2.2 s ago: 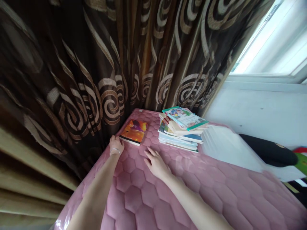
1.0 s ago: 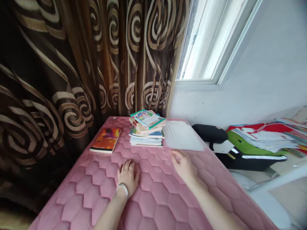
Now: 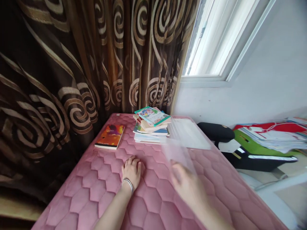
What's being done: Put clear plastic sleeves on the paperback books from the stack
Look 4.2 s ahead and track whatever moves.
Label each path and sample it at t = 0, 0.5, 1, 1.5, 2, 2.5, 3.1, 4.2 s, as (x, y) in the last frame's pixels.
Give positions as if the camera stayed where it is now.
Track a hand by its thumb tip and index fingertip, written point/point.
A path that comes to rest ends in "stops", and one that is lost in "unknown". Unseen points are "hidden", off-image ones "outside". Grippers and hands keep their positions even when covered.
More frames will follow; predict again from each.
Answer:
clear plastic book sleeve: (178, 155) (158, 181) (149, 179) (149, 180) (160, 180) (163, 181) (164, 181) (140, 178)
green-bordered illustrated paperback: (152, 116) (152, 116) (152, 116) (152, 116) (152, 116) (152, 116) (152, 116) (160, 172)
left hand: (139, 163)/(139, 161) (143, 169)/(140, 160) (138, 161)/(142, 164) (140, 165)/(137, 165) (127, 165)/(126, 163) (146, 176)/(148, 164) (152, 184)/(150, 167) (145, 182)/(148, 169)
right hand: (172, 171)/(170, 168) (177, 171)/(177, 175) (156, 187)/(148, 178) (161, 174)/(163, 165) (188, 178)/(184, 173) (185, 177)/(181, 169) (175, 152)/(172, 148) (155, 198)/(154, 193)

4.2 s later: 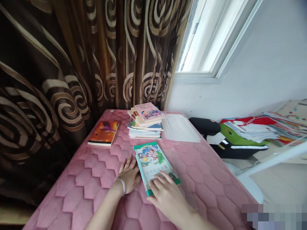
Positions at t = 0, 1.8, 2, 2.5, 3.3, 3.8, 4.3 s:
clear plastic book sleeve: (136, 172) (144, 172) (142, 168) (140, 157) stops
green-bordered illustrated paperback: (155, 165) (168, 170) (165, 167) (165, 167) (167, 170) stops
left hand: (141, 177)/(143, 163) (142, 176)/(143, 161) (141, 175)/(142, 159) (153, 188)/(148, 162) (154, 203)/(151, 165) stops
right hand: (150, 190)/(149, 186) (175, 160)/(173, 161) (173, 158)/(170, 158) (172, 159)/(170, 158) (176, 163)/(173, 162) stops

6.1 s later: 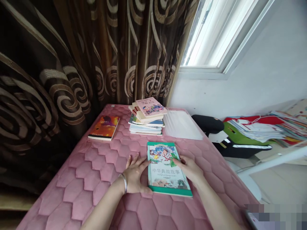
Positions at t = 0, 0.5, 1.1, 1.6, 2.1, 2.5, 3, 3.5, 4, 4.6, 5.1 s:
clear plastic book sleeve: (139, 153) (136, 165) (138, 164) (134, 156) (139, 154) (141, 152) (152, 144) stops
green-bordered illustrated paperback: (166, 167) (166, 167) (169, 167) (158, 192) (158, 192) (157, 190) (156, 172) stops
left hand: (151, 196)/(151, 161) (118, 166)/(115, 166) (118, 158)/(117, 156) (121, 154)/(117, 149) (121, 151)/(118, 147) (125, 150)/(123, 149) (130, 156)/(131, 153) (132, 158)/(133, 157) stops
right hand: (173, 158)/(172, 159) (173, 160)/(173, 161) (176, 160)/(178, 161) (177, 205)/(181, 217) (160, 146)/(160, 144) (159, 141)/(160, 144) (170, 138)/(170, 140) (173, 143)/(173, 144) (172, 164)/(173, 162) stops

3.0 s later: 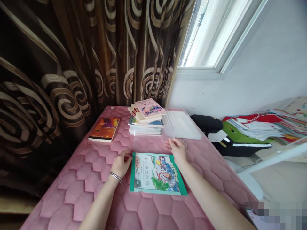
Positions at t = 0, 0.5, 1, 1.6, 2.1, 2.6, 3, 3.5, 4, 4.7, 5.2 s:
clear plastic book sleeve: (151, 144) (153, 144) (153, 142) (154, 143) (152, 144) (153, 142) (152, 142) (152, 142) (152, 142) (155, 139) (156, 142)
left hand: (130, 157)/(131, 154) (132, 158)/(133, 157) (132, 159)/(133, 159) (133, 159)/(134, 159) (132, 160)/(133, 160) (132, 160)/(132, 153) (133, 159)/(134, 157) (137, 168)/(139, 165) (136, 154)/(136, 156) (138, 136)/(136, 137) (137, 144)/(134, 142)
right hand: (169, 138)/(169, 140) (172, 143)/(172, 144) (171, 164)/(172, 162) (172, 165)/(173, 163) (172, 165)/(173, 163) (159, 200)/(152, 182) (161, 190)/(153, 188) (163, 170)/(164, 179) (143, 166)/(140, 156) (144, 167)/(142, 152) (144, 170)/(140, 156)

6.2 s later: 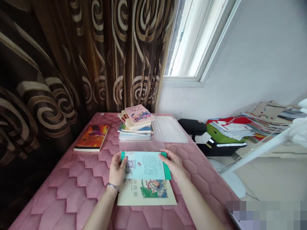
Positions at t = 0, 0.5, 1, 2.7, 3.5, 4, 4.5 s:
right hand: (159, 155)/(160, 151) (158, 155)/(161, 157) (162, 155)/(160, 155) unknown

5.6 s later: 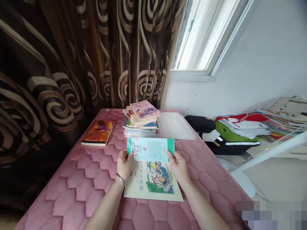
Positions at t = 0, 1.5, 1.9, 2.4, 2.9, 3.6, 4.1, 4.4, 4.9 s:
clear plastic book sleeve: (150, 147) (151, 145) (151, 145) (151, 144) (150, 142) (147, 145) (147, 144) (146, 145) (148, 155)
green-bordered illustrated paperback: (152, 167) (152, 167) (152, 166) (152, 167) (152, 165) (151, 167) (150, 166) (150, 165) (153, 184)
left hand: (133, 151)/(131, 150) (133, 151)/(133, 153) (135, 153)/(134, 153) (135, 152)/(133, 155) (132, 152)/(131, 153) (140, 167)/(144, 161) (160, 203)/(161, 182) (162, 194)/(167, 186) (169, 203)/(168, 191)
right hand: (168, 152)/(164, 152) (168, 153)/(164, 153) (168, 153)/(164, 151) (168, 153)/(165, 152) (167, 151)/(165, 152) (164, 149)/(163, 148) (163, 149)/(163, 148) (163, 150)/(163, 149) (167, 160)/(167, 159)

